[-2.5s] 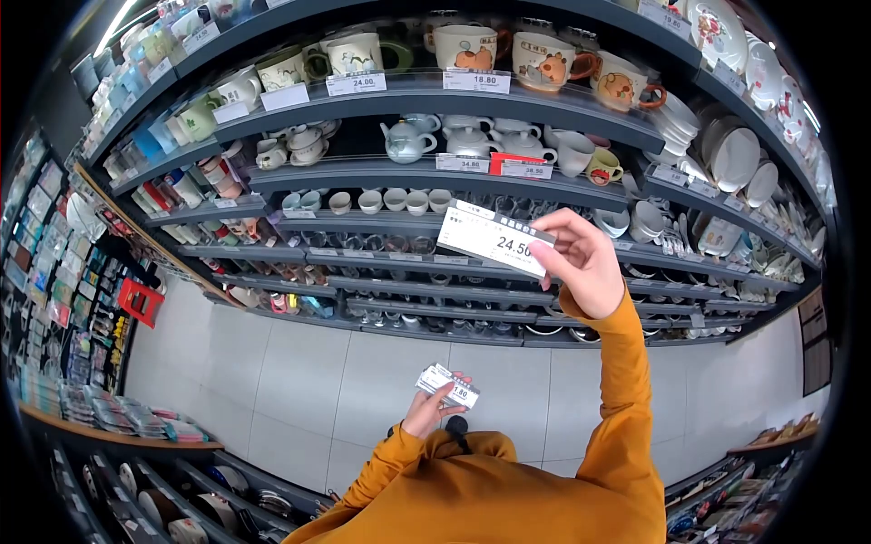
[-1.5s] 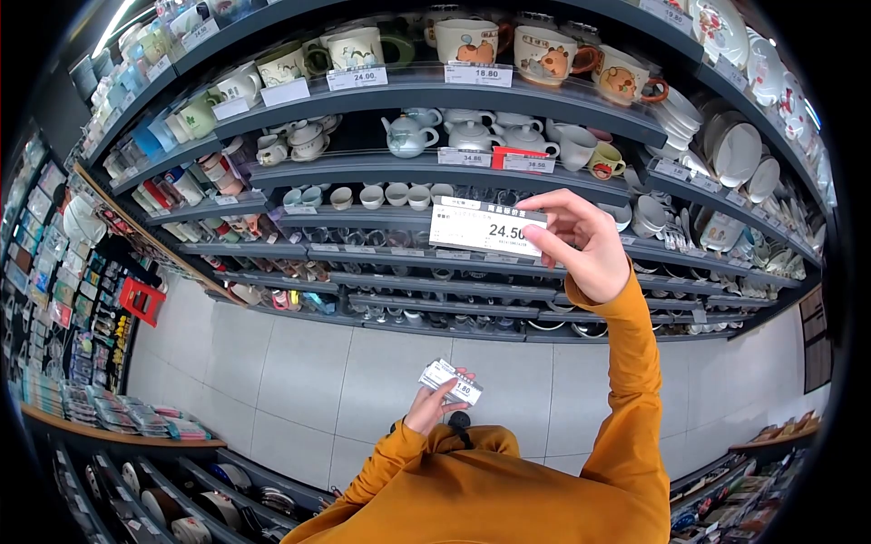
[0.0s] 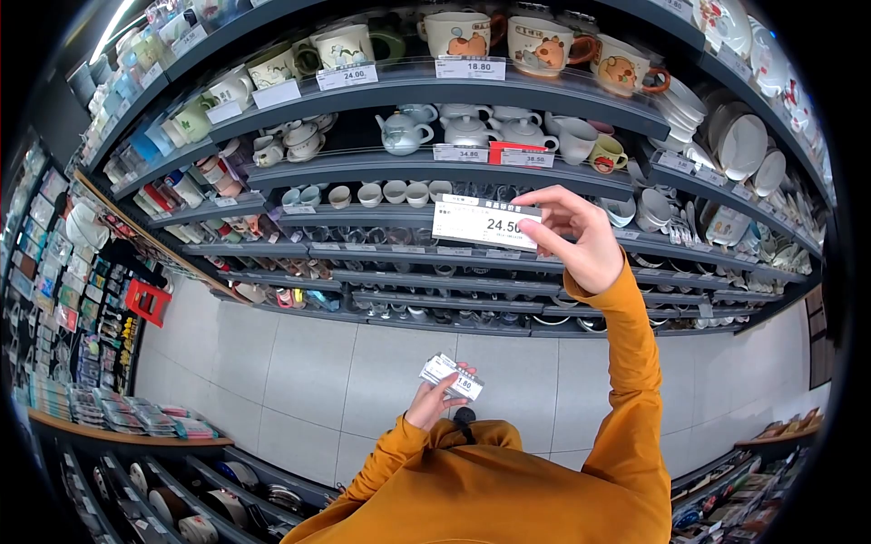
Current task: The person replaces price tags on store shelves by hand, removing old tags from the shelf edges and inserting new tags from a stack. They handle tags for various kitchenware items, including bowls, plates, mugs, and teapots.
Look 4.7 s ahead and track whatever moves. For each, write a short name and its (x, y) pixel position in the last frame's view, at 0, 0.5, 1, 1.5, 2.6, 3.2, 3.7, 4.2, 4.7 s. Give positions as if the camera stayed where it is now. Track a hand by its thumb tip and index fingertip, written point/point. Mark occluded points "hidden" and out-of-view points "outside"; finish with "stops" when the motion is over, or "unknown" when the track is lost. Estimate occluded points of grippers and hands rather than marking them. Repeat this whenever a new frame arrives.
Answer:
24.50 price tag: (486, 223) (488, 227) (489, 247) (579, 176) (573, 150) (578, 153) (575, 166) (562, 163) (557, 162)
right hand: (527, 228)/(518, 206) (524, 235)/(517, 211) (525, 253)/(516, 235) (603, 182)/(597, 170) (595, 150)/(596, 143) (599, 159)/(597, 152) (597, 166)/(595, 158) (566, 164)/(566, 151) (552, 165)/(549, 151)

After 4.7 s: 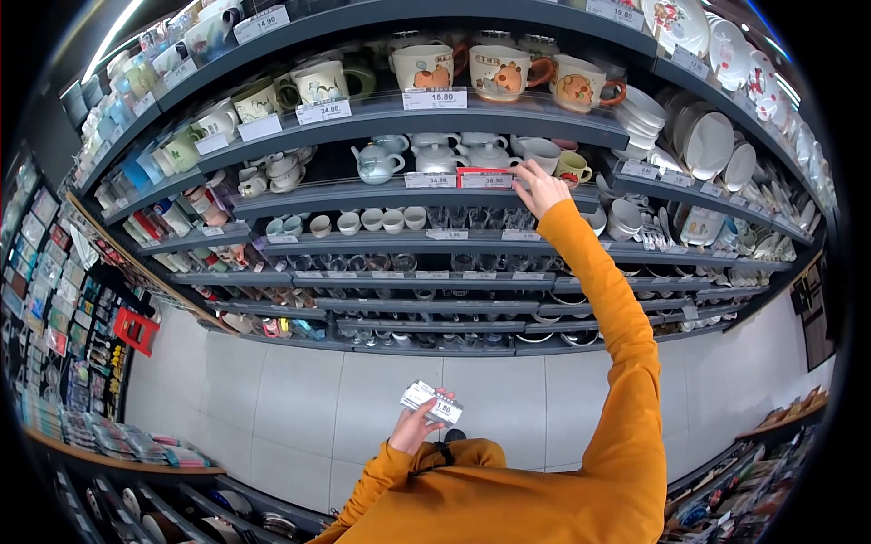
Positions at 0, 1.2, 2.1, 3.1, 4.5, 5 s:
stack of price tags: (430, 403) (446, 400) (454, 391) (489, 405) (539, 335) (571, 346)
24.50 price tag: (521, 181) (534, 182) stops
1.80 price tag: (434, 403) (450, 400) (472, 386) (618, 268) (580, 231) (574, 231)
16.50 price tag: hidden hidden hidden (492, 405) (541, 335) (573, 346)
left hand: (432, 400)/(442, 391) (449, 397)/(458, 389) (466, 390)/(468, 384) (494, 405)/(502, 395) (547, 323)/(553, 333) (576, 335)/(580, 341)
right hand: (516, 184)/(512, 172) (539, 201)/(540, 181) (487, 393)/(488, 388) (637, 285)/(633, 267) (591, 229)/(589, 228) (586, 230)/(582, 230)

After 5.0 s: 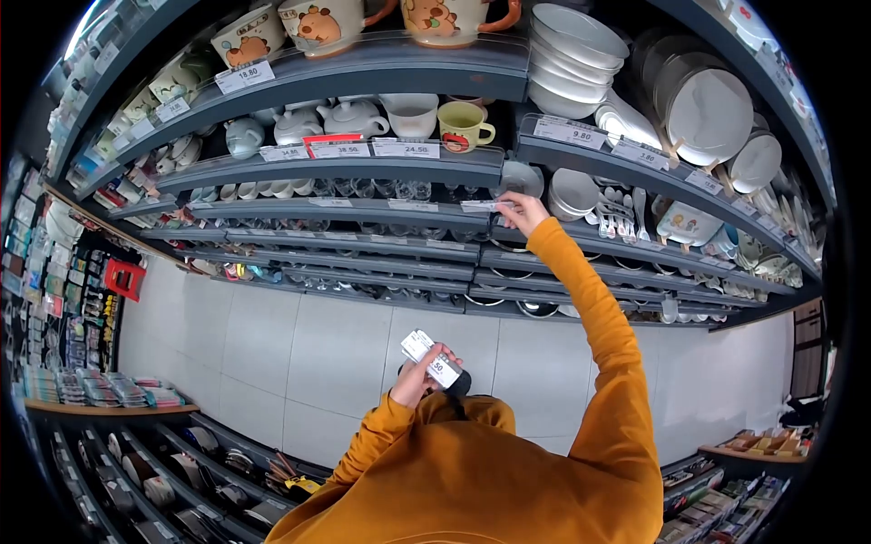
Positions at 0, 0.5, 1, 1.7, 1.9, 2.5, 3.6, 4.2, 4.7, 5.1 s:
stack of price tags: (430, 358) (444, 364) (438, 359) (438, 353) (439, 351) (448, 349) hidden (452, 342) (444, 313) (452, 333)
1.80 price tag: (483, 205) (479, 205) (477, 205) (469, 209) (467, 209) (473, 204) (467, 207) stops
16.50 price tag: (433, 358) (447, 364) (440, 359) (441, 353) (442, 351) (450, 349) hidden (454, 340) (450, 305) (459, 321)
left hand: (438, 346)/(447, 353) (454, 353)/(462, 358) (445, 347)/(456, 352) (446, 341)/(456, 345) (447, 339)/(458, 342) (456, 337)/(466, 340) unknown
right hand: (498, 206)/(497, 205) (501, 208)/(496, 197) (501, 204)/(503, 200) (499, 210)/(499, 203) (495, 219)/(495, 209) (501, 208)/(501, 202) (494, 207)/(494, 201) (498, 208)/(498, 201) (494, 317)/(497, 303) (498, 325)/(504, 323)

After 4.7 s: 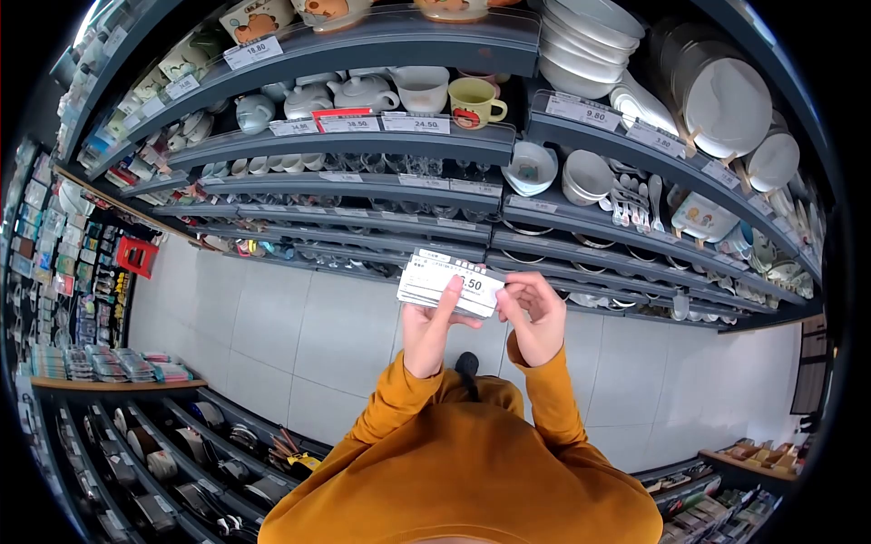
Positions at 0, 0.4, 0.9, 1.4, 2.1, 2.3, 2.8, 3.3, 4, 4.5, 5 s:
stack of price tags: (446, 288) (453, 310) (432, 324) (344, 330) (564, 448) (614, 462) (668, 378) (685, 307) (696, 360) (700, 365) (650, 399)
16.50 price tag: (453, 280) (463, 294) (454, 299) (375, 308) (574, 426) (617, 444) (706, 363) (710, 241) (686, 239) (694, 247) (664, 239)
13.50 price tag: hidden hidden hidden hidden hidden hidden (670, 378) (687, 305) (697, 358) (701, 362) (658, 388)
left hand: (454, 282)/(465, 268) (465, 307)/(476, 294) (439, 316)/(453, 303) (346, 323)/(362, 320) (576, 448)/(579, 444) (624, 464)/(623, 460) (674, 378)/(673, 376) (692, 305)/(689, 300) (701, 357)/(695, 348) (707, 361)/(699, 351) (664, 395)/(661, 387)
right hand: (497, 295)/(502, 281) (502, 304)/(509, 302) (476, 316)/(483, 323) (377, 331)/(384, 331) (590, 466)/(601, 454) (631, 481)/(640, 470) (712, 385)/(711, 381) (722, 251)/(719, 245) (715, 246)/(709, 243) (720, 261)/(719, 252) (673, 396)/(674, 393)

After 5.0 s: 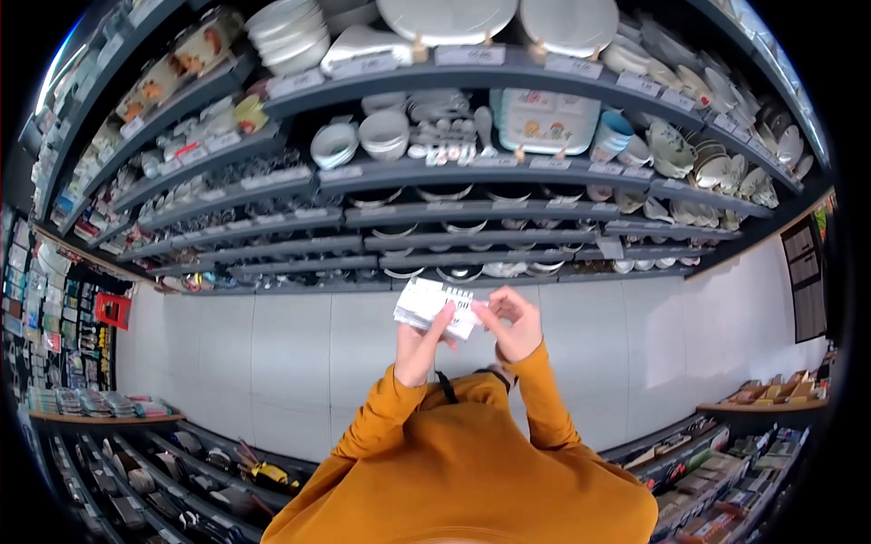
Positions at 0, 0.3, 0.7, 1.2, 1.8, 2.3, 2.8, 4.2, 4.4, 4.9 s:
stack of price tags: (431, 313) (339, 351) (282, 372) (273, 384) (255, 391) (289, 389) (418, 405) (760, 321) (763, 297) (776, 273)
13.50 price tag: (444, 299) (339, 336) (277, 359) (268, 373) (249, 380) (285, 379) (442, 390) (782, 320) (781, 290) (783, 237)
5.00 price tag: hidden hidden hidden hidden hidden hidden (423, 406) (760, 321) (764, 297) (776, 273)
left hand: (450, 306)/(454, 300) (345, 345)/(357, 330) (282, 367)/(296, 353) (268, 381)/(284, 366) (250, 390)/(265, 373) (287, 388)/(301, 369) (424, 403)/(437, 387) (764, 320)/(761, 321) (767, 296)/(763, 296) (778, 270)/(773, 269)
right hand: (477, 309)/(486, 307) (379, 347)/(388, 344) (320, 368)/(326, 363) (313, 381)/(319, 377) (289, 386)/(295, 382) (321, 389)/(330, 380) (467, 395)/(474, 387) (776, 332)/(776, 327) (777, 300)/(777, 295) (783, 242)/(781, 240)

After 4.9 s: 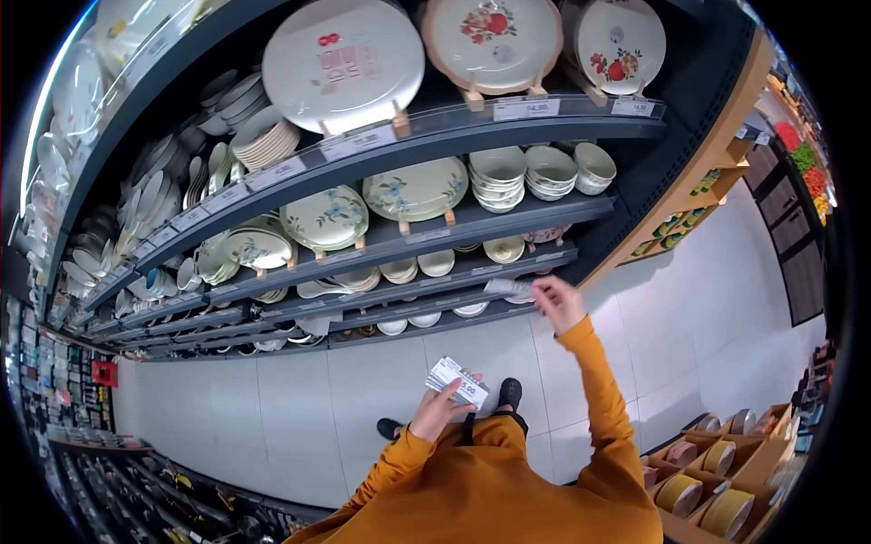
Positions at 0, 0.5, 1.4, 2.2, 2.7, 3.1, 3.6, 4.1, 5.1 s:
stack of price tags: (457, 384) (536, 362) (554, 362) (562, 351) (552, 304) (571, 296) (561, 298) (562, 286) (558, 288)
13.50 price tag: (510, 287) (556, 198) (556, 204) (560, 204) (576, 205) stops
5.00 price tag: (460, 382) (538, 360) (555, 360) (564, 349) (556, 296) (574, 285) (565, 283) (592, 193) (595, 198)
left hand: (456, 380)/(465, 371) (538, 357)/(541, 349) (557, 357)/(558, 348) (566, 346)/(567, 338) (561, 297)/(556, 290) (578, 288)/(575, 278) (567, 293)/(564, 280) (569, 284)/(560, 267) (564, 285)/(557, 269)
right hand: (536, 293)/(536, 287) (574, 194)/(571, 191) (572, 200)/(570, 197) (577, 200)/(573, 197) (597, 264)/(589, 265) (607, 285)/(603, 273) (590, 283)/(587, 271) (610, 191)/(610, 188) (610, 196)/(607, 193)

